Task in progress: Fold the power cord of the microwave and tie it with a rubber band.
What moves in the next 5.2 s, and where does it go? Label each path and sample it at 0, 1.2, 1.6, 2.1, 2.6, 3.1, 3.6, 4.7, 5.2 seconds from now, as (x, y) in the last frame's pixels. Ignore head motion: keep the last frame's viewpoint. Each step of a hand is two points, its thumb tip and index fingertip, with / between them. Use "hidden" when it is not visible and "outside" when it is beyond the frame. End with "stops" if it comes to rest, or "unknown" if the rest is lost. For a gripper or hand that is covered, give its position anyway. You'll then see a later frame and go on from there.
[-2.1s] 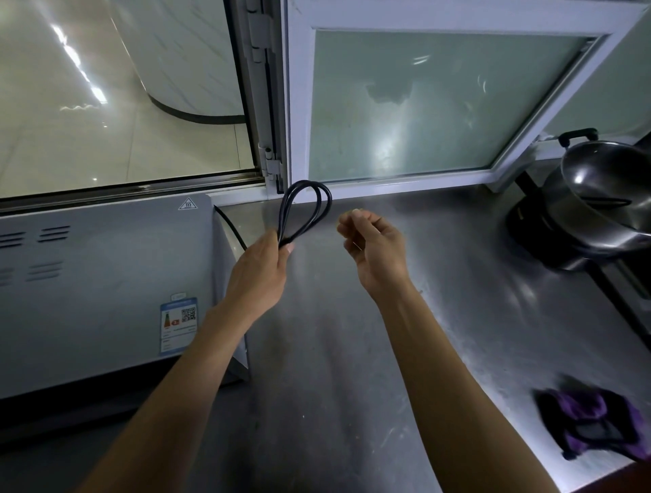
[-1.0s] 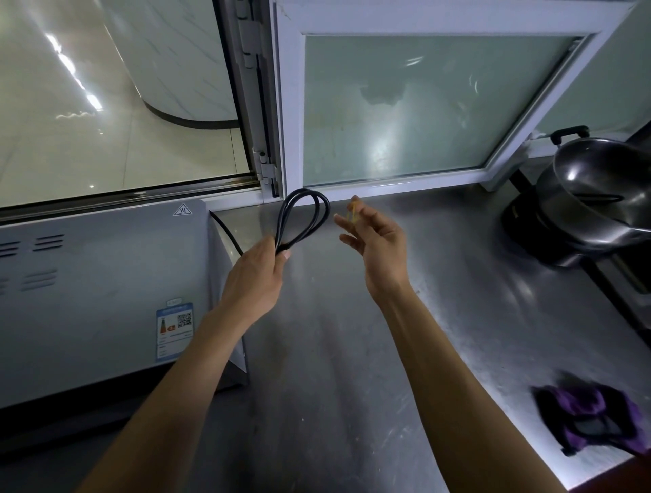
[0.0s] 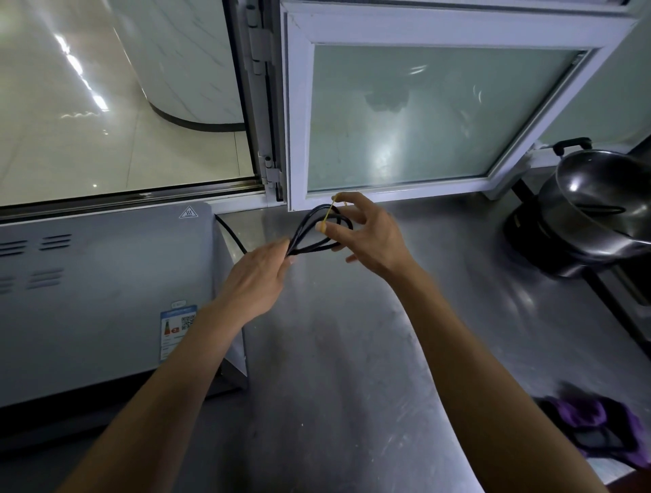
black power cord: (296, 248) (288, 235) (285, 235) (283, 233) (292, 226) (281, 227) (277, 224) (288, 231) (288, 232)
yellow rubber band: (329, 212) (306, 217) (296, 220) (299, 221) (298, 229) (296, 237) (291, 231) (294, 236) (312, 230)
left hand: (293, 253)/(292, 251) (288, 238)/(281, 250) (286, 238)/(281, 249) (284, 236)/(285, 242) (279, 248)/(291, 245) (281, 231)/(276, 241) (273, 237)/(279, 213) (284, 239)/(288, 228) (284, 239)/(289, 228)
right hand: (319, 222)/(334, 199) (319, 233)/(314, 244) (294, 250)/(305, 245) (306, 250)/(298, 251) (290, 248)/(280, 253) (316, 255)/(317, 278) (326, 248)/(319, 254) (304, 257)/(308, 250) (337, 225)/(313, 237)

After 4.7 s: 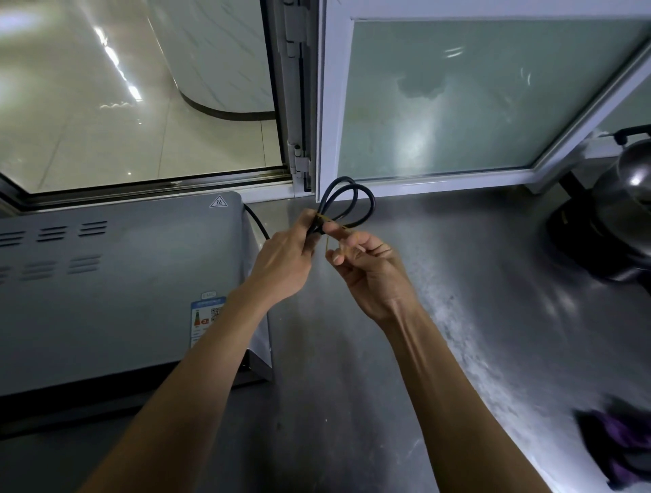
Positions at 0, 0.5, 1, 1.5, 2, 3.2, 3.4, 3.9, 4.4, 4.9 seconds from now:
black power cord: (319, 224) (320, 224) (320, 232) (330, 234) (340, 248) (335, 244) (331, 231) (325, 229) (322, 236) (326, 237)
yellow rubber band: (328, 230) (347, 223) (351, 230) (352, 234) (363, 243) (345, 242) (338, 223) (334, 228) (330, 234) (326, 240)
left hand: (315, 232)/(320, 221) (315, 232)/(320, 220) (319, 239)/(320, 238) (324, 240)/(325, 239) (321, 256)/(330, 248) (326, 252)/(329, 251) (328, 239)/(324, 247) (335, 223)/(318, 259) (320, 240)/(310, 260) (325, 242)/(319, 252)
right hand: (337, 251)/(342, 245) (376, 219)/(348, 231) (389, 220)/(362, 229) (389, 210)/(357, 235) (381, 204)/(365, 232) (361, 213)/(360, 216) (364, 214)/(363, 215) (356, 222)/(361, 221) (356, 218)/(358, 215) (365, 219)/(365, 215)

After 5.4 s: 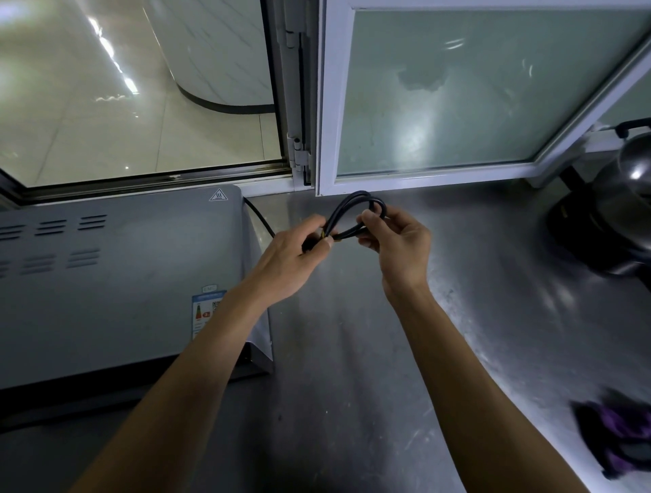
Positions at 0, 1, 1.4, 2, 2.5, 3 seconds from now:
black power cord: (329, 233) (330, 235) (334, 244) (327, 251) (307, 247) (297, 252)
yellow rubber band: (329, 235) (327, 239) (331, 245) (328, 250) (308, 247) (301, 252)
left hand: (331, 237)/(334, 239) (332, 244)/(327, 240) (334, 252)/(336, 238) (323, 259)/(319, 239) (303, 250)/(303, 237) (301, 257)/(297, 247)
right hand: (368, 215)/(368, 211) (372, 216)/(373, 211) (372, 251)/(370, 236) (361, 271)/(355, 256) (346, 267)/(336, 259) (336, 273)/(326, 264)

